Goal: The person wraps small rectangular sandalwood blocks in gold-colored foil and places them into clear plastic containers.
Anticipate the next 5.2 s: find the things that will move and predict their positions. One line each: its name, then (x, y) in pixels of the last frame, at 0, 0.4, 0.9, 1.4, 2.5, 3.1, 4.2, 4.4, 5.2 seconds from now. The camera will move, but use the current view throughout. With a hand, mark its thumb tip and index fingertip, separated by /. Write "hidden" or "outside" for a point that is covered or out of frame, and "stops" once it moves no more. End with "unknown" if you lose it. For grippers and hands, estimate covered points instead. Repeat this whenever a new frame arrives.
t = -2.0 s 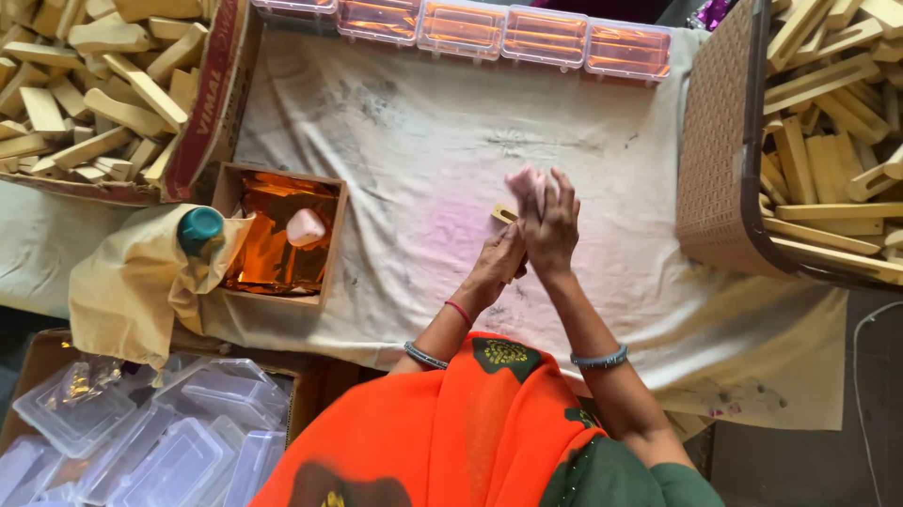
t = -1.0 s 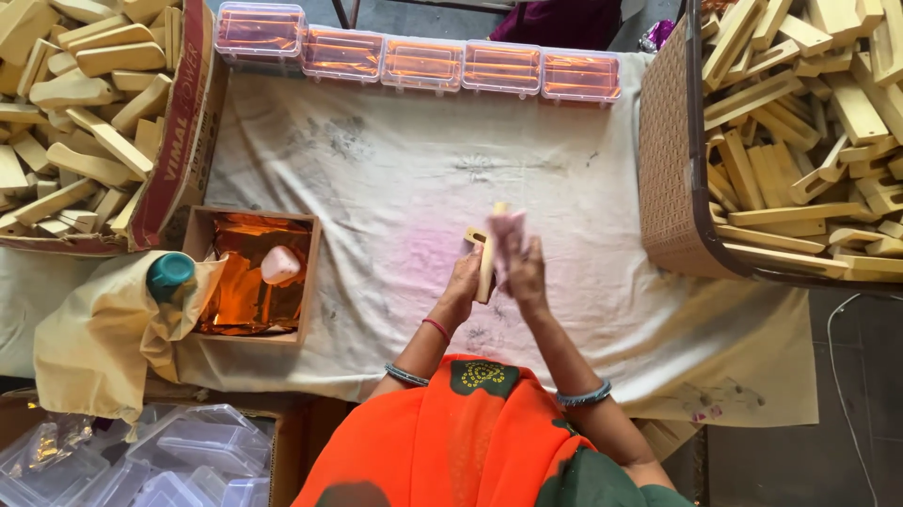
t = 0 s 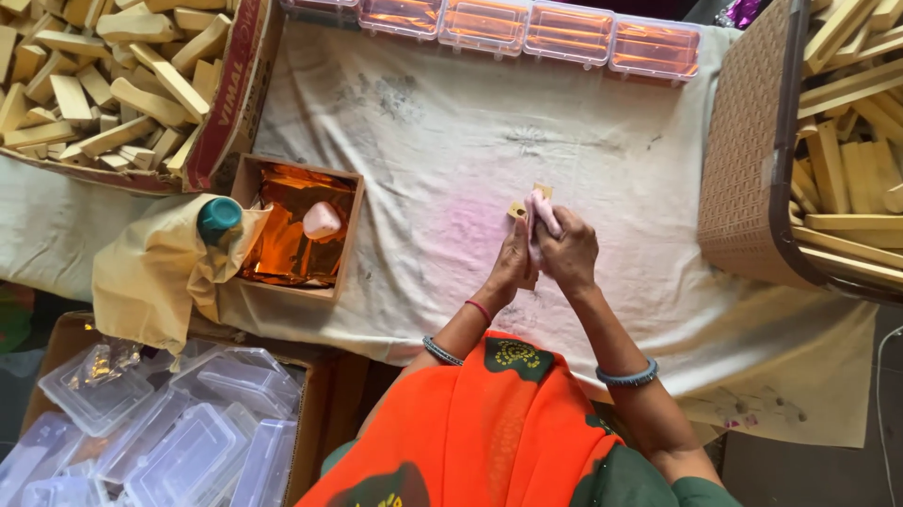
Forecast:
pale slotted sandalwood block: (536, 237) (530, 211) (489, 211) (471, 195) (467, 204) stops
darker slotted sandalwood block: (536, 224) (536, 224) (536, 224) (524, 229) (529, 246) (528, 250) (508, 255) (506, 247) (500, 249)
pink wiping cloth: (543, 218) (537, 238) (536, 246) (552, 245) (522, 273) (512, 285) (519, 246) (504, 281) (512, 217)
left hand: (523, 219)/(543, 212) (513, 214)/(523, 200) (482, 202)/(490, 199) (482, 216)/(484, 213) (506, 248)/(514, 266) (507, 249)/(517, 265) (492, 249)/(506, 270) (489, 246)/(504, 263) (488, 245)/(498, 266)
right hand: (538, 219)/(545, 211) (527, 244)/(529, 239) (539, 253)/(537, 240) (552, 255)/(560, 240) (515, 282)/(511, 264) (514, 294)/(510, 275) (519, 259)/(514, 246) (504, 294)/(496, 268) (515, 233)/(510, 208)

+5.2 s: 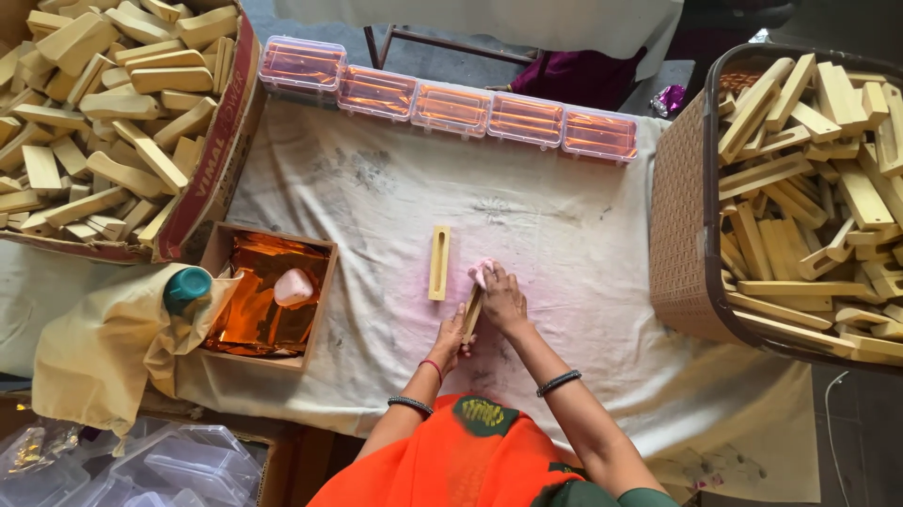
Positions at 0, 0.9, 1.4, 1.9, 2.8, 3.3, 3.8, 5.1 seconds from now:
darker slotted sandalwood block: (474, 306) (510, 312) (505, 289) (502, 286) (495, 310) (500, 312) (482, 298) (514, 309)
pink wiping cloth: (484, 275) (542, 266) (500, 301) (505, 310) (533, 287) (523, 294) (485, 354) (538, 291)
left hand: (462, 301)/(472, 321) (511, 317)/(505, 340) (469, 281)/(494, 287) (485, 286)/(500, 298) (496, 287)/(508, 297) (503, 291)/(517, 289) (476, 273)/(489, 283) (508, 293)/(525, 319)
right hand: (487, 290)/(482, 266) (530, 260)/(532, 257) (491, 315)/(495, 290) (503, 324)/(503, 309) (528, 285)/(535, 271) (513, 288)/(518, 282) (476, 358)/(480, 337) (534, 266)/(531, 279)

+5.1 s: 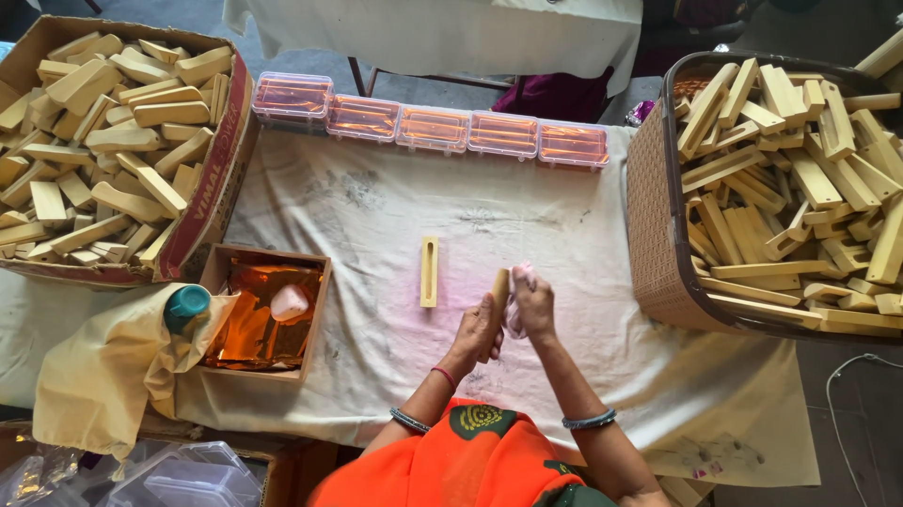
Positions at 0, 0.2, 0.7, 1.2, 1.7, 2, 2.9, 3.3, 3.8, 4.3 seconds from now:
pale slotted sandalwood block: (429, 272) (429, 272) (429, 272) (429, 272) (429, 272) (429, 272) (474, 302) (471, 309) (477, 305) (480, 307)
darker slotted sandalwood block: (495, 310) (480, 304) (470, 301) (482, 311) (465, 299) (476, 301) (550, 288) stops
pink wiping cloth: (519, 293) (496, 319) (489, 336) (497, 301) (498, 367) (494, 348) (550, 316) (493, 295) (487, 312) (501, 314)
left hand: (489, 294)/(507, 320) (471, 288)/(489, 313) (469, 285)/(482, 293) (482, 291)/(495, 283) (456, 278)/(471, 277) (462, 284)/(477, 283) (461, 326)/(455, 306) (460, 332)/(453, 318) (455, 329)/(459, 314) (449, 326)/(453, 316)
right hand: (514, 269)/(512, 283) (481, 314)/(493, 308) (489, 323)/(494, 304) (490, 292)/(504, 284) (488, 361)/(494, 353) (483, 334)/(487, 335) (547, 310)/(558, 304) (488, 295)/(492, 288) (474, 325)/(470, 319) (493, 315)/(500, 310)

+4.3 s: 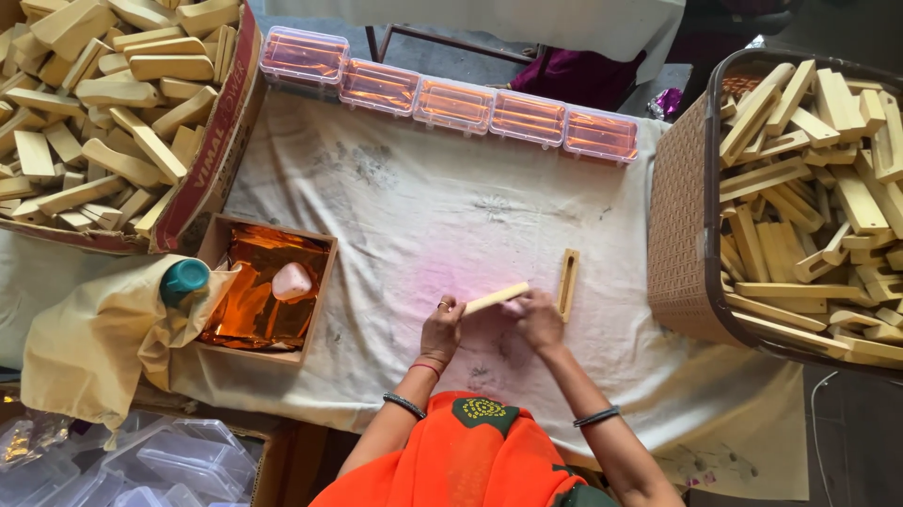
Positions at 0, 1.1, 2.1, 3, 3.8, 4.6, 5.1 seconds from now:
darker slotted sandalwood block: (567, 286) (567, 286) (567, 286) (548, 303) (514, 297) (509, 286) (510, 287)
pink wiping cloth: (515, 307) (512, 303) (650, 336) stops
left hand: (459, 315)/(464, 305) (472, 325)/(465, 313) (483, 323)/(471, 308) (464, 313)/(467, 310) (491, 301)/(498, 293) stops
right hand: (505, 307)/(513, 302) (505, 307)/(496, 294) (575, 310)/(592, 293) (538, 323)/(563, 312) (508, 308)/(520, 298) (497, 299)/(514, 295) (492, 304)/(517, 295)

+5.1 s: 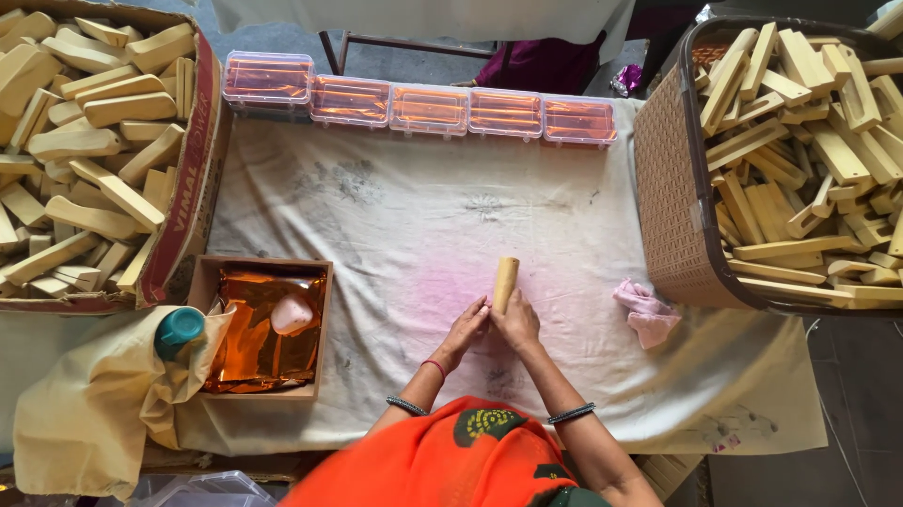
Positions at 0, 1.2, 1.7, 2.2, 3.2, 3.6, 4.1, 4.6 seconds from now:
pale slotted sandalwood block: (502, 293) (492, 318) (501, 317) (483, 315) (494, 303) (556, 253) (560, 251) (563, 258)
darker slotted sandalwood block: (504, 290) (494, 316) (501, 314) (483, 312) (494, 299) (557, 250) (561, 249) (564, 255)
pink wiping cloth: (646, 311) (646, 311) (646, 311) (646, 311) (646, 311) (646, 311) (646, 311) (665, 358)
left hand: (486, 309)/(486, 297) (499, 329)/(497, 317) (478, 320)/(486, 308) (437, 314)/(439, 299) (445, 324)/(442, 306) (434, 325)/(440, 314) (432, 323)/(441, 314) (434, 333)/(439, 322)
right hand: (488, 310)/(511, 297) (519, 319)/(527, 301) (520, 329)/(512, 304) (518, 327)/(512, 306) (523, 319)/(517, 299) (573, 275)/(579, 256) (567, 282)/(587, 251) (608, 327)/(627, 313)

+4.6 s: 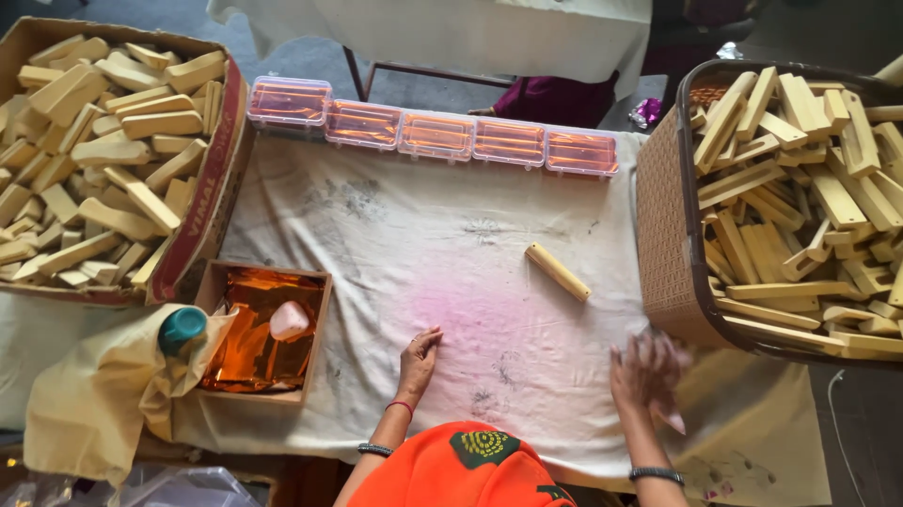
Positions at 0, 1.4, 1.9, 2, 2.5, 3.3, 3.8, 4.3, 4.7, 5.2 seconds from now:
pink wiping cloth: (660, 380) (611, 351) (611, 345) (611, 344) (610, 338) (620, 354) (603, 344) stops
small pale pink stone: (288, 321) (288, 321) (288, 321) (288, 321) (288, 321) (288, 321) (288, 321) (288, 321) (288, 321) (308, 303)
left hand: (435, 342)/(441, 332) (426, 395)/(431, 383) outside outside outside (221, 439)/(205, 429) (287, 352)/(280, 345) (323, 352)/(300, 332) (315, 338)/(311, 331) (316, 327)/(314, 325)
right hand: (610, 348)/(630, 335) (611, 361)/(600, 352) unknown

